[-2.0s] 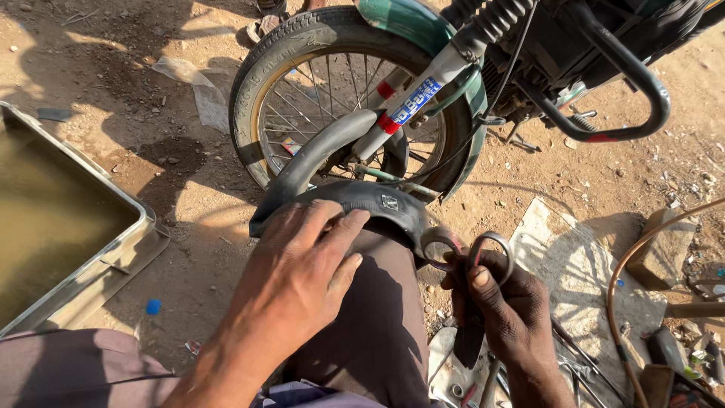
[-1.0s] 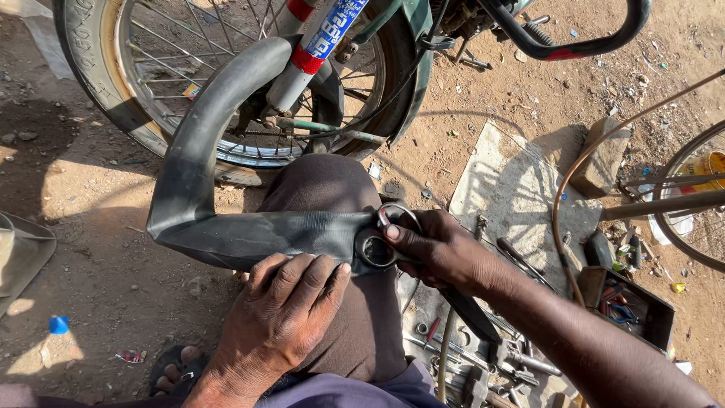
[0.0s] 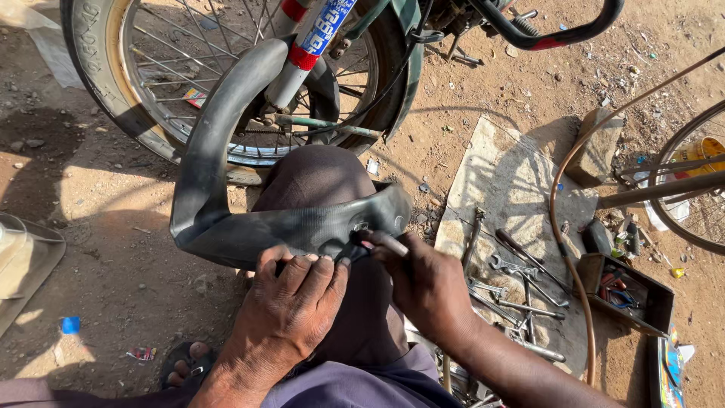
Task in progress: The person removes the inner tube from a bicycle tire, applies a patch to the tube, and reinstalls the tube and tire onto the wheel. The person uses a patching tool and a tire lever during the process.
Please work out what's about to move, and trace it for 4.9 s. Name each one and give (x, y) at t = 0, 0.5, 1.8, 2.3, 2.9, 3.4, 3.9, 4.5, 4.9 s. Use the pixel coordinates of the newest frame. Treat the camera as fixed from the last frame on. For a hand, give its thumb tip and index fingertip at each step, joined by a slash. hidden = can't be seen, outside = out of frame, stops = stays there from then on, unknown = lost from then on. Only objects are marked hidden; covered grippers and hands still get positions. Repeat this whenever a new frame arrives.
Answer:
black rubber inner tube: (266, 232) (270, 236) (261, 234) (259, 235) (257, 238) (249, 237) (257, 239) stops
large metal scissors: (399, 249) (415, 227) (431, 241) (433, 224) (406, 209) (418, 235) (416, 210) (405, 227) (422, 248)
left hand: (337, 288)/(343, 264) (334, 292)/(343, 269) (329, 290)/(339, 267) (328, 293)/(333, 268) (322, 293)/(327, 269) (322, 295)/(326, 268) (317, 291)/(325, 265) stops
right hand: (384, 260)/(396, 258) (402, 243)/(392, 232) (396, 259)/(378, 230) (391, 240)/(385, 227) (381, 228)/(378, 226) (374, 252)/(374, 231) (391, 220)/(386, 212) (374, 240)/(371, 235) (403, 262)/(398, 241)

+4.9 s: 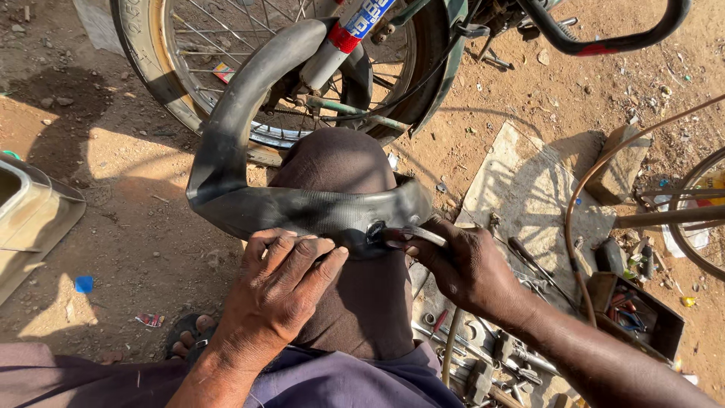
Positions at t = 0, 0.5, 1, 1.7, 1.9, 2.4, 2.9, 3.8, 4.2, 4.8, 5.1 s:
black rubber inner tube: (278, 211) (270, 211) (277, 209) (274, 213) (273, 215) (264, 211) (269, 211) (258, 209) stops
large metal scissors: (434, 240) (436, 263) (430, 234) (422, 239) (428, 223) (447, 218) (430, 211) (410, 212) (426, 209) (418, 213) (430, 245)
left hand: (326, 275)/(339, 250) (323, 268)/(336, 249) (309, 272)/(334, 248) (331, 275)/(340, 250) (324, 276)/(339, 251) (327, 271)/(334, 251) (330, 265)/(330, 253) (321, 268)/(329, 244) (319, 264)/(327, 242) (313, 267)/(328, 243) (320, 269)/(330, 244)
right hand: (414, 252)/(410, 231) (397, 267)/(393, 232) (410, 246)/(397, 226) (399, 246)/(395, 239) (406, 236)/(404, 218) (401, 237)/(376, 206) (387, 223)/(378, 211) (392, 227)/(414, 245) (411, 226)/(414, 216) (392, 231)/(391, 230) (412, 248)/(391, 223)

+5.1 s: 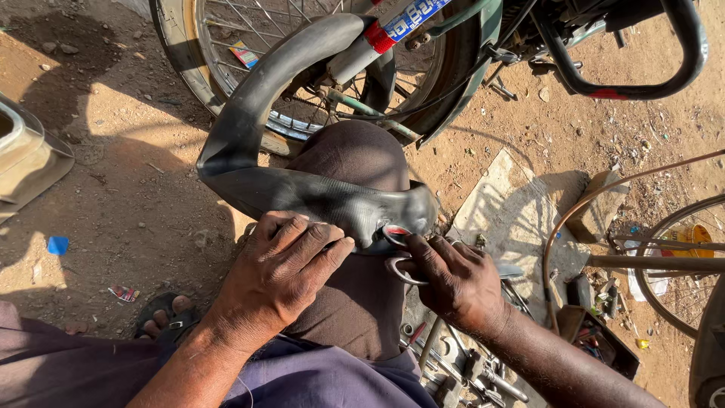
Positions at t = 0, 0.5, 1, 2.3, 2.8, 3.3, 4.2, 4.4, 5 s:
black rubber inner tube: (283, 190) (282, 193) (285, 194) (343, 198) (343, 198) (343, 198) (448, 297) (492, 261) (483, 203)
large metal scissors: (442, 261) (432, 233) (465, 234) outside hidden hidden hidden hidden hidden
left hand: (332, 262)/(349, 240) (327, 261)/(347, 239) (331, 261)/(344, 240) outside outside outside (15, 304)/(15, 275) outside outside
right hand: (422, 260)/(410, 232) (410, 236)/(404, 221) (409, 255)/(402, 222) unknown

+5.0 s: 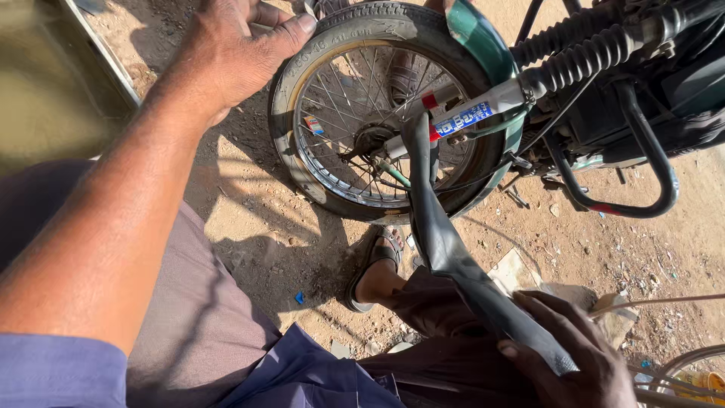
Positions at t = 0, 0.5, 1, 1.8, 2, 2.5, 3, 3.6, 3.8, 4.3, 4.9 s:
black rubber inner tube: (470, 283) (427, 242) stops
spoked motorcycle wheel with tire: (385, 113) (378, 129) (391, 145) (384, 149) (383, 145) (393, 148) (380, 142) (381, 146) (378, 148) (377, 156) (374, 160)
left hand: (301, 33)/(289, 11) (270, 45)/(271, 74) (263, 59)/(273, 95) (258, 70)/(266, 104) (257, 72)/(263, 106) (268, 61)/(273, 99) (295, 114)/(266, 49) (296, 116)/(276, 64) (293, 116)/(275, 65) (299, 126)/(268, 56) (286, 138)/(257, 83)
right hand: (501, 348)/(520, 296) (311, 245)/(329, 217) (311, 222)/(335, 200) (270, 212)/(290, 203) (258, 180)/(270, 176) (319, 220)/(326, 217) (265, 180)/(271, 170) (249, 181)/(263, 178) (280, 206)/(286, 188) (273, 196)/(278, 197) (301, 228)/(304, 214)

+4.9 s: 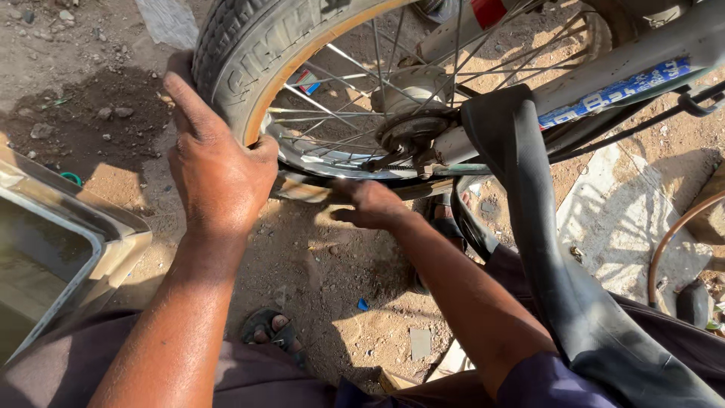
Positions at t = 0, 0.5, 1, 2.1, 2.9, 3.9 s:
left hand: (266, 134)/(168, 68) (268, 137)/(175, 74) (273, 116)/(174, 45) (275, 124)/(191, 50) (266, 123)/(172, 49) (274, 135)/(192, 63)
right hand: (331, 215)/(327, 190) (242, 190)/(241, 171) (324, 217)/(328, 211) (249, 184)/(251, 172) (252, 196)/(257, 181) (254, 201)/(255, 177)

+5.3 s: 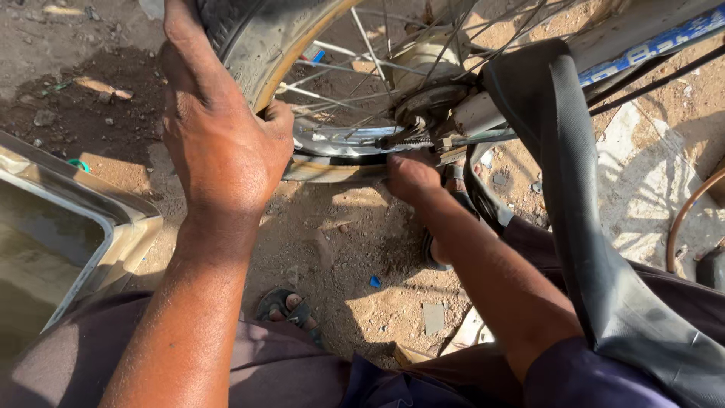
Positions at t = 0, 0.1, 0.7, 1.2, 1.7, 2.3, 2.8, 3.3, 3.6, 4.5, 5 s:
spoked motorcycle wheel with tire: (413, 57) (407, 64) (410, 56) (419, 61) (405, 66) (415, 68) (419, 68) (413, 71) (410, 71) (415, 68) (368, 78)
left hand: (277, 102)/(173, 17) (270, 106)/(174, 15) (267, 98)/(168, 18) (255, 107)/(184, 11) (264, 111)/(197, 28) (268, 112)/(200, 23) (278, 112)/(196, 41) (269, 111)/(211, 28) (271, 109)/(207, 29) (275, 106)/(198, 18) (18, 135)/(68, 122)
right hand: (383, 174)/(391, 170) (345, 202)/(364, 180) (369, 178)/(371, 180) (252, 187)/(260, 147) (383, 171)/(388, 167) (332, 188)/(331, 173) (306, 193)/(318, 180) (357, 185)/(348, 170) (387, 175)/(389, 169) (313, 202)/(337, 185) (247, 165)/(247, 160)

